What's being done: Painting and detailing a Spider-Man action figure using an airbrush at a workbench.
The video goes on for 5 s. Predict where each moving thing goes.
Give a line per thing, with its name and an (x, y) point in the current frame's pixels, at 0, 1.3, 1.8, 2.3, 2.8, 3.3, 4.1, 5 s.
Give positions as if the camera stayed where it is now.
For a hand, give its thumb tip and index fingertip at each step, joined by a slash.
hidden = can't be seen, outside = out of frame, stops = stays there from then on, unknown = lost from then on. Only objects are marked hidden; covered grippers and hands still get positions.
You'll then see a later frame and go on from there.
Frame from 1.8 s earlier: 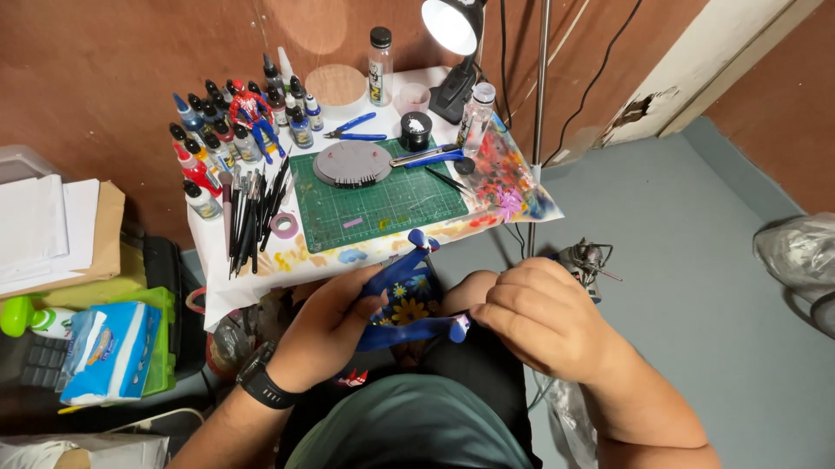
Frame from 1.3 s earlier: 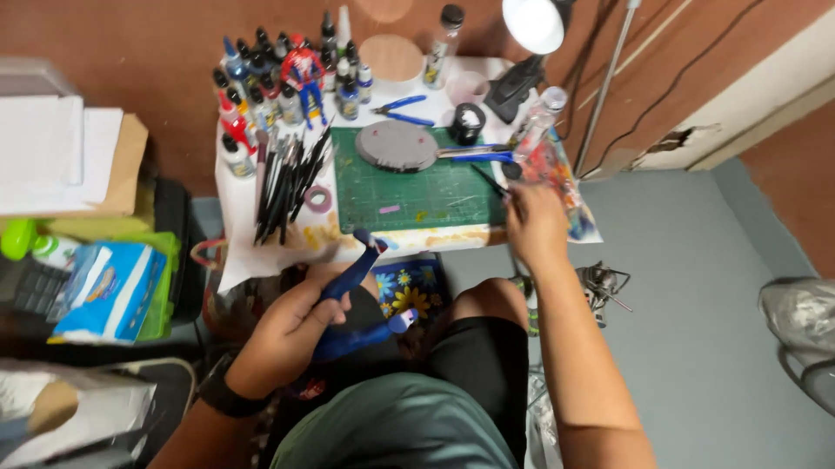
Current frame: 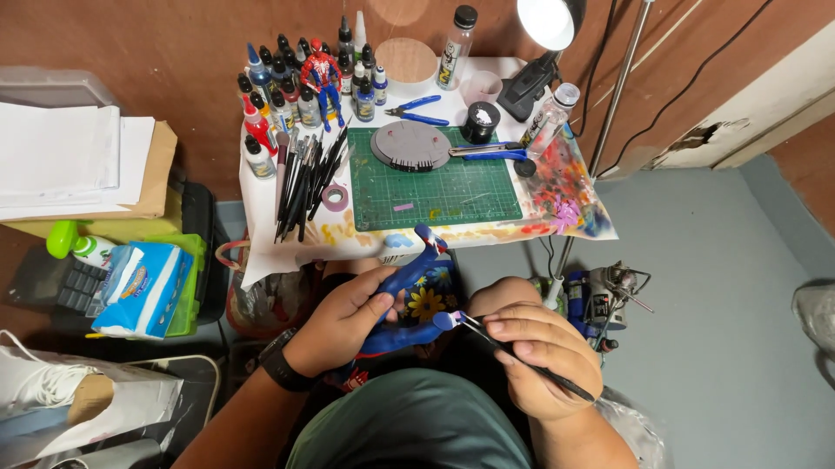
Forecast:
large Spider-Man figure: (363, 326) (352, 322) (357, 313) (364, 304) (343, 282) (360, 262) (358, 254) (367, 274)
black tweezers: (524, 356) (515, 382) (508, 357) (559, 249) (586, 194) (564, 204) (586, 197) (568, 238)
strip of pink masking tape: (455, 318) (475, 354) (480, 357) (470, 332) hidden hidden hidden hidden
left hand: (388, 297)/(410, 276) (390, 307)/(411, 277) (394, 314)/(414, 279) (409, 335)/(430, 289) (379, 293)/(413, 271) (405, 278)/(432, 272) (398, 273)/(412, 275) (415, 316)/(435, 320)
right hand: (498, 350)/(518, 346) (495, 357)/(478, 343) (494, 350)/(490, 356) (486, 319)/(483, 328) (585, 196)/(588, 206) (562, 209)/(567, 213) (572, 201)/(571, 201) (536, 234)/(537, 238)

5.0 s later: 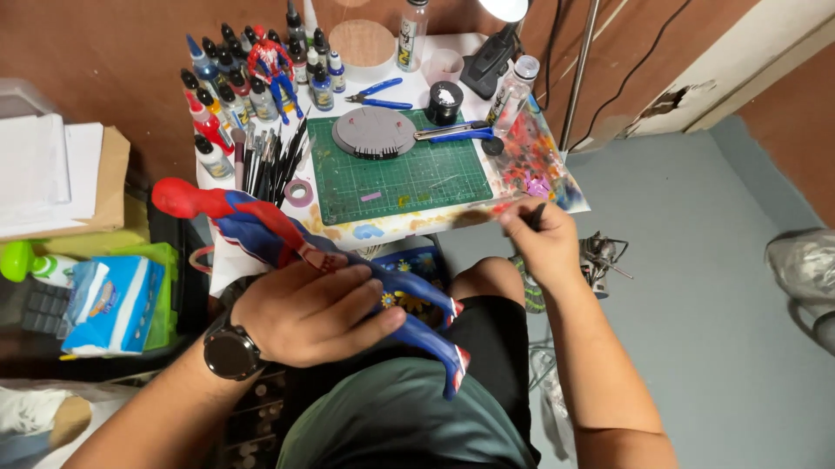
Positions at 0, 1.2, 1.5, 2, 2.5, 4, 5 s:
large Spider-Man figure: (324, 274) (404, 135) (401, 116) (408, 110) (404, 113) (422, 123) (422, 125)
black tweezers: (535, 216) hidden hidden (467, 180) (465, 189) (481, 272) (501, 349)
left hand: (379, 311)/(397, 313) (454, 231)/(477, 221) (445, 223)/(467, 189) (437, 208)/(462, 173) (436, 240)/(460, 187) (422, 186)/(436, 159) (427, 193)/(445, 173)
right hand: (504, 215)/(506, 219) (428, 248)/(426, 244) (429, 227)/(423, 234) (430, 206)/(427, 223) (429, 214)/(424, 226) (467, 270)/(455, 268) (481, 339)/(473, 321)

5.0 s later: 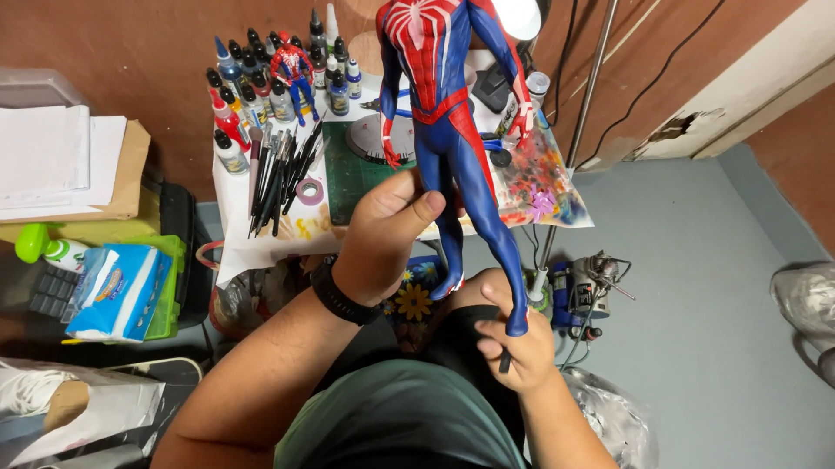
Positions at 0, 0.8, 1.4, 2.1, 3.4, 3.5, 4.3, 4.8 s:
large Spider-Man figure: (442, 130) (451, 141) (453, 146) (427, 144) (398, 120) (395, 113) (385, 94) (378, 92)
black tweezers: (505, 354) (493, 368) (490, 372) (494, 342) (464, 305) stops
left hand: (443, 195)/(460, 178) (446, 207)/(462, 194) (447, 211)/(462, 195) (426, 197)/(440, 179) (402, 167)/(388, 152) (403, 165)/(386, 156) (397, 149)/(375, 131) (390, 143)/(373, 126)
right hand: (485, 343)/(478, 325) (473, 358)/(480, 335) (468, 363)/(479, 338) (477, 341)/(469, 327) (452, 298)/(444, 312) stops

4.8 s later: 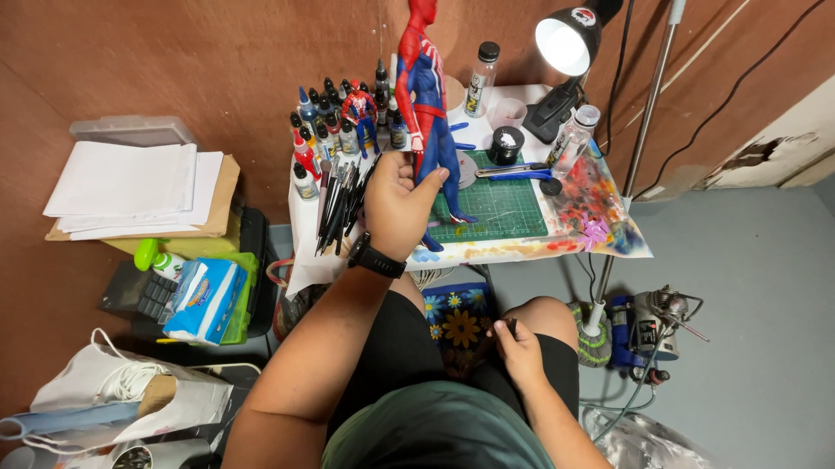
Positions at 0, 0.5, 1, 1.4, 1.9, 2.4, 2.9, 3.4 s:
large Spider-Man figure: (432, 126) (433, 89) (440, 86) (441, 86) (440, 83) (441, 84) (446, 87) (461, 107)
left hand: (442, 171)/(426, 156) (446, 121)/(422, 119) (453, 111)/(433, 110) (454, 111)/(434, 110) (453, 110)/(431, 109) (455, 112)/(431, 107) (455, 124)/(438, 122) (469, 145)/(453, 141)

